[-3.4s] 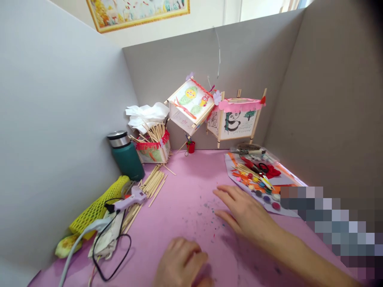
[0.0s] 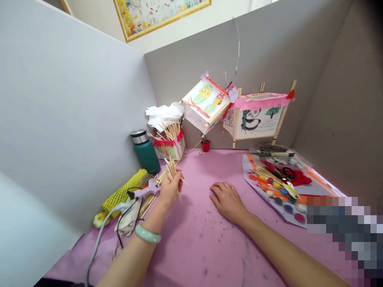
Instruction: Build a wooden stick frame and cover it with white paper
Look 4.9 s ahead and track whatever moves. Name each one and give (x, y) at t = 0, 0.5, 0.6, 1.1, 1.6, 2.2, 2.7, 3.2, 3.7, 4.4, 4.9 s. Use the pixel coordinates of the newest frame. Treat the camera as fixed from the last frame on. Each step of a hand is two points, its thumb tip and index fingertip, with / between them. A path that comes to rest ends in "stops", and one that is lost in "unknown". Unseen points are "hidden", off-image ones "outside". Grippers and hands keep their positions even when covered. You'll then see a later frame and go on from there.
bundle of wooden sticks: (173, 175) (190, 180) (195, 187) (202, 184) (201, 184) (205, 185) (207, 186) (217, 189) (223, 180) (173, 186) (166, 206)
left hand: (181, 170)/(180, 171) (202, 180)/(199, 179) (207, 184)/(202, 184) (215, 182)/(210, 184) (216, 187)/(212, 185) (216, 191)/(214, 190) (218, 189)/(217, 189) unknown
right hand: (212, 195)/(210, 191) (212, 195)/(210, 190) (212, 195)/(210, 191) (218, 179)/(212, 172) (207, 186)/(201, 176) (204, 189)/(201, 182) (203, 191)/(202, 185) (207, 192)/(208, 188) (219, 177)/(218, 182) (168, 185)/(166, 185) (160, 213)/(157, 213)

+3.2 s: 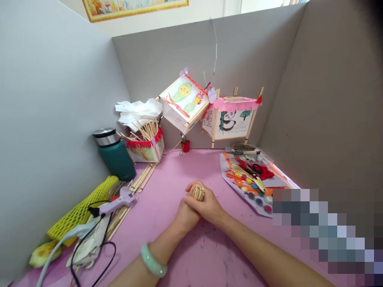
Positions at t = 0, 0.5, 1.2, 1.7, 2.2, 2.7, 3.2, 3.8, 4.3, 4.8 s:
bundle of wooden sticks: (198, 194) (205, 182) (150, 194) (142, 220) outside (126, 237) (129, 255) (129, 237) (124, 234) outside
right hand: (188, 197)/(189, 193) (199, 179)/(199, 184) (144, 194)/(140, 194) (133, 231)/(129, 231) outside (122, 240)/(119, 240) (120, 268)/(114, 266) (122, 245)/(117, 242) (119, 237)/(117, 234) outside

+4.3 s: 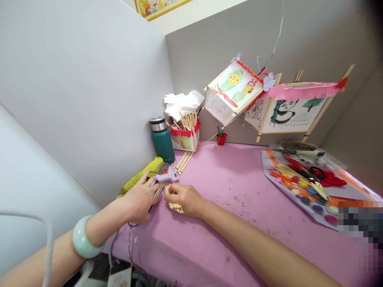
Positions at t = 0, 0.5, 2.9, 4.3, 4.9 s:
bundle of wooden sticks: (173, 201) (167, 233) hidden hidden (248, 202)
left hand: (151, 213)/(159, 202) (150, 210)/(156, 204) outside (188, 197)/(193, 189) (216, 185)/(216, 188)
right hand: (170, 202)/(167, 200) (160, 251)/(157, 245) outside unknown

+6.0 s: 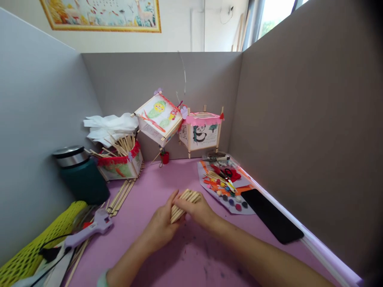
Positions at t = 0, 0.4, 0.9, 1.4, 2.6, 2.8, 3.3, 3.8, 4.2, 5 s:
bundle of wooden sticks: (184, 205) (148, 198) (134, 204) (136, 202) (131, 208) stops
white paper sheet: (113, 124) (113, 124) (113, 124) (113, 124) (113, 124) (113, 124) (111, 124) (109, 117) (93, 135) (174, 199)
left hand: (181, 220)/(179, 191) (144, 212)/(146, 191) (139, 206)/(131, 199) (139, 204)/(133, 203) (156, 208)/(159, 203) (156, 208)/(160, 206) (156, 210)/(161, 211) (160, 211)/(160, 211) (143, 195)/(152, 193) (153, 199)/(151, 184)
right hand: (176, 201)/(176, 204) (172, 200)/(173, 200) (195, 200)/(192, 199) (188, 207)/(188, 205) (204, 167)/(201, 167) (184, 162)/(180, 162) (119, 135)/(119, 132) (99, 105)/(99, 100) (115, 127)/(112, 123) (194, 188)/(193, 185)

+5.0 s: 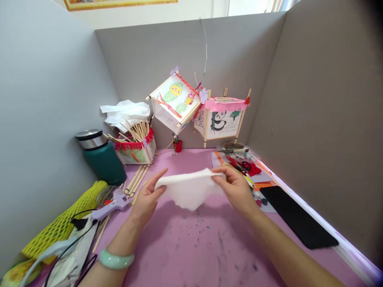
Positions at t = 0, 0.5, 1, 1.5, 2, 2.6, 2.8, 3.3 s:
white paper sheet: (189, 188) (189, 220) (192, 225) (196, 223) (193, 222) (194, 240) (193, 240) (195, 238)
left hand: (168, 186)/(166, 171) (167, 198)/(175, 189) (184, 249)/(190, 209) (175, 205)/(177, 198) (184, 232)/(178, 207) (177, 260)/(180, 256) (196, 245)/(195, 219) (162, 201)/(163, 198)
right hand: (213, 179)/(210, 176) (214, 229)/(210, 230) (206, 226)/(202, 204) (217, 194)/(213, 192) (214, 238)/(215, 210) (222, 262)/(222, 257) (197, 236)/(192, 212) (214, 214)/(217, 200)

